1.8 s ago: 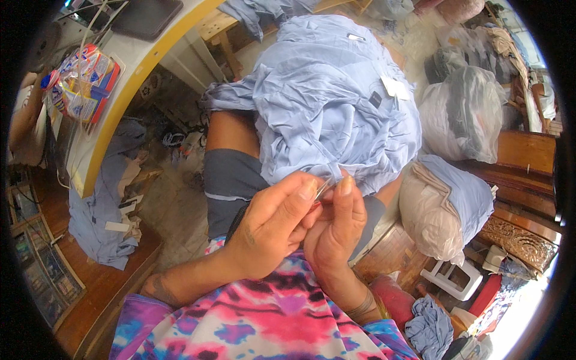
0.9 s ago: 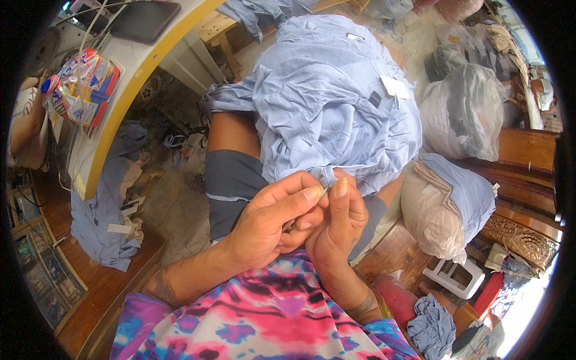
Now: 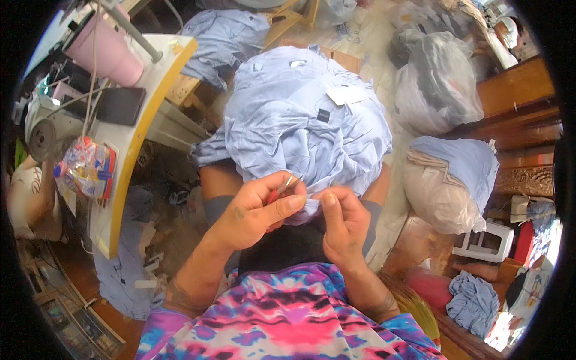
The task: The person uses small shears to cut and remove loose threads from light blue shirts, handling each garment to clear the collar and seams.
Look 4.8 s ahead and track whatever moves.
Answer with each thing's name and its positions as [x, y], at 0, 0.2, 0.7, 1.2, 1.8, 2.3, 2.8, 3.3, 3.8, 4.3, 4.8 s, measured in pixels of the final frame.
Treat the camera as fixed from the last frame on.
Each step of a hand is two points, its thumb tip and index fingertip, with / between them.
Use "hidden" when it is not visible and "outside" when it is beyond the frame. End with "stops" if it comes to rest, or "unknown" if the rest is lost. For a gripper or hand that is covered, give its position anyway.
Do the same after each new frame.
small red-handled thread snips: [279, 192] [246, 187] [279, 218] [278, 210] [282, 227] [302, 233] [295, 241] [295, 240] [290, 236] stops
left hand: [299, 198]/[303, 199] [278, 195]/[276, 190] [297, 224]/[305, 208] [302, 211]/[294, 191] [277, 220]/[301, 218] [294, 231]/[315, 237] [289, 229]/[312, 241] [288, 228]/[312, 241] [283, 227]/[307, 240] [278, 227]/[298, 243] [278, 226]/[300, 245]
right hand: [322, 196]/[315, 199] [340, 187]/[333, 188] [347, 111]/[355, 102] [316, 218]/[282, 219] [330, 199]/[312, 196] [329, 201]/[311, 205] [327, 198]/[313, 214] [325, 199]/[309, 214] [310, 213]/[302, 214] [301, 225]/[296, 224] [313, 221]/[300, 221]

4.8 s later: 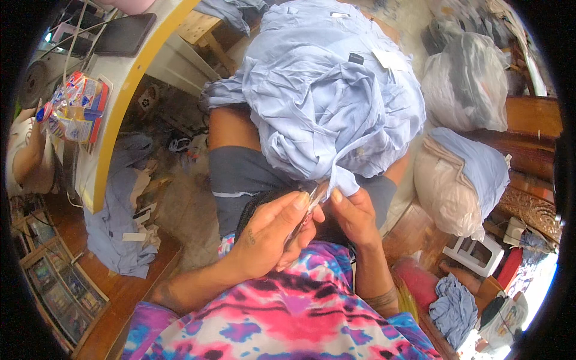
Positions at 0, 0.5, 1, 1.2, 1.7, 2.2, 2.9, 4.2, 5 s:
small red-handled thread snips: [309, 209] [313, 202] [314, 200] [314, 201] [303, 207] [293, 187] [267, 149] [286, 123] [354, 141]
light blue shirt with hang tag: [324, 117] [323, 120] [321, 119] [321, 120] [322, 120] [322, 120] [320, 119] [309, 106] [309, 23]
left hand: [300, 195]/[319, 220] [304, 198]/[320, 222] [306, 202]/[316, 219] [305, 199]/[310, 208] [291, 189]/[310, 192] [281, 163]/[304, 169] [263, 105]/[285, 121] [286, 122]/[295, 120] [337, 138]/[366, 118]
right hand: [334, 194]/[319, 191] [334, 193]/[318, 192] [329, 199]/[315, 190] [326, 203]/[313, 193] [317, 205]/[307, 192] [307, 218]/[298, 206] [287, 228]/[280, 232] [323, 50]/[336, 69] outside

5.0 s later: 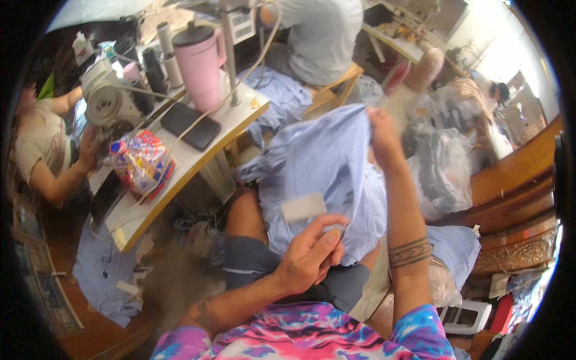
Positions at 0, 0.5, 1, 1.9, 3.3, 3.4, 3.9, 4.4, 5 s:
small red-handled thread snips: [338, 234] [323, 250] [317, 258] [316, 257] [322, 214] [319, 218] [297, 176] [294, 158] [290, 139]
light blue shirt with hang tag: [320, 171] [341, 199] [335, 212] [335, 219] [343, 209] [341, 210] [319, 209] [322, 202] [323, 199]
left hand: [332, 233]/[344, 223] [323, 233]/[334, 232] [316, 242]/[326, 243] [317, 242]/[318, 248] [322, 192]/[325, 202] [319, 201]/[324, 206] [311, 186]/[300, 183] [286, 199]/[274, 191] [306, 147]/[302, 142]
right hand: [367, 109]/[364, 117] [381, 191]/[378, 192] [325, 261]/[322, 253] [315, 264]/[317, 259] [297, 278]/[294, 270] [313, 264]/[311, 258] [324, 198]/[341, 194] [366, 196]/[365, 196] [342, 213]/[358, 210]

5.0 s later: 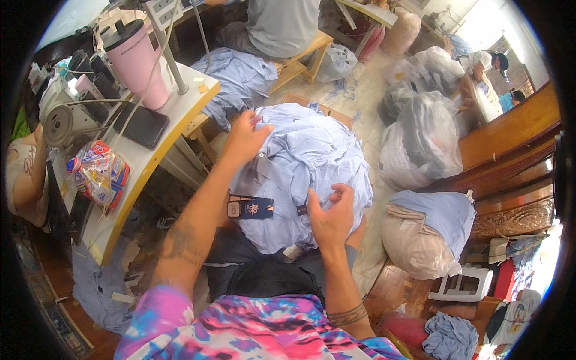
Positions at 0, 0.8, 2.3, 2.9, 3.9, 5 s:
small red-handled thread snips: [253, 120] [291, 196] [319, 196] [311, 194] [262, 189] [257, 180]
light blue shirt with hang tag: [297, 180] [300, 178] [290, 183] [292, 183] [289, 192] [293, 178]
left hand: [271, 126]/[267, 121] [299, 200]/[298, 202] [321, 200]/[322, 204] [316, 198]/[316, 202] [265, 194]/[267, 195] [258, 182]/[261, 184]
right hand: [317, 194]/[336, 189] [312, 188]/[323, 190] [331, 201]/[333, 195] [325, 205]/[324, 198] [287, 216]/[283, 206] [273, 193]/[262, 182]

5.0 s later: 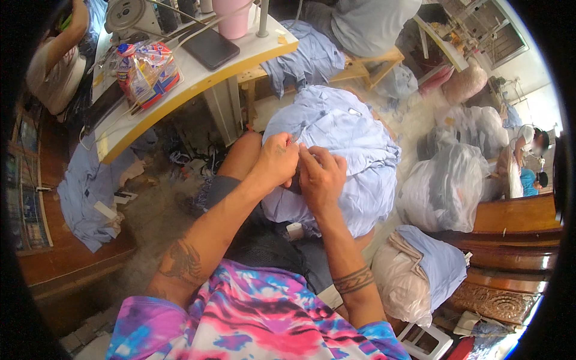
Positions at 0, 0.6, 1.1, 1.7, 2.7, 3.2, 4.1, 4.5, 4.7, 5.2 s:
small red-handled thread snips: [297, 142] [292, 137] [294, 147] hidden [305, 167] [297, 141] [330, 166] [321, 162] [321, 161] [307, 165]
light blue shirt with hang tag: [333, 155] [344, 173] [351, 180] [348, 174] [335, 162] [331, 165] [334, 172] [334, 167] stops
left hand: [298, 145]/[298, 148] [294, 138]/[296, 139] [288, 140]/[298, 151] [291, 125]/[300, 136] [303, 151]/[310, 162] [294, 127]/[301, 138] [324, 166]/[331, 159] [317, 163]/[331, 156] [314, 156]/[330, 153] [303, 148]/[326, 148]
right hand: [307, 161]/[303, 145] [301, 160]/[301, 146] [301, 164]/[308, 157] [301, 155]/[302, 154] [321, 182]/[321, 165] [315, 199]/[315, 186] [353, 162]/[350, 139] [346, 157]/[342, 149] stops

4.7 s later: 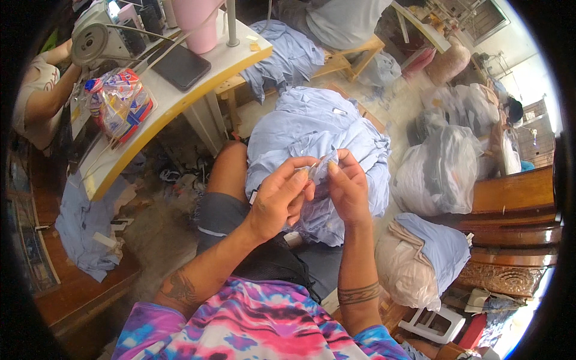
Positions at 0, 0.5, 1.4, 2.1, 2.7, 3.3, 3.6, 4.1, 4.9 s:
small red-handled thread snips: [308, 175] [293, 181] [297, 188] [291, 160] [302, 187] [311, 191] [313, 187] [325, 161] [262, 205]
light blue shirt with hang tag: [322, 178] [318, 176] [338, 174] [318, 177] [317, 172] [319, 171] [322, 170] [330, 180] [315, 186]
left hand: [300, 172]/[316, 164] [288, 163]/[311, 160] [290, 167]/[306, 173] [287, 153]/[302, 159] [319, 193]/[319, 192] [326, 199]/[327, 196] [329, 193]/[330, 194] [343, 170]/[340, 174] [277, 207]/[270, 200]
right hand: [332, 167]/[330, 157] [330, 163]/[331, 156] [314, 186]/[315, 176] [315, 206]/[318, 191] [317, 204]/[317, 198] [327, 208]/[324, 200] [339, 194]/[341, 190] [356, 187]/[354, 182] [318, 231]/[324, 225]

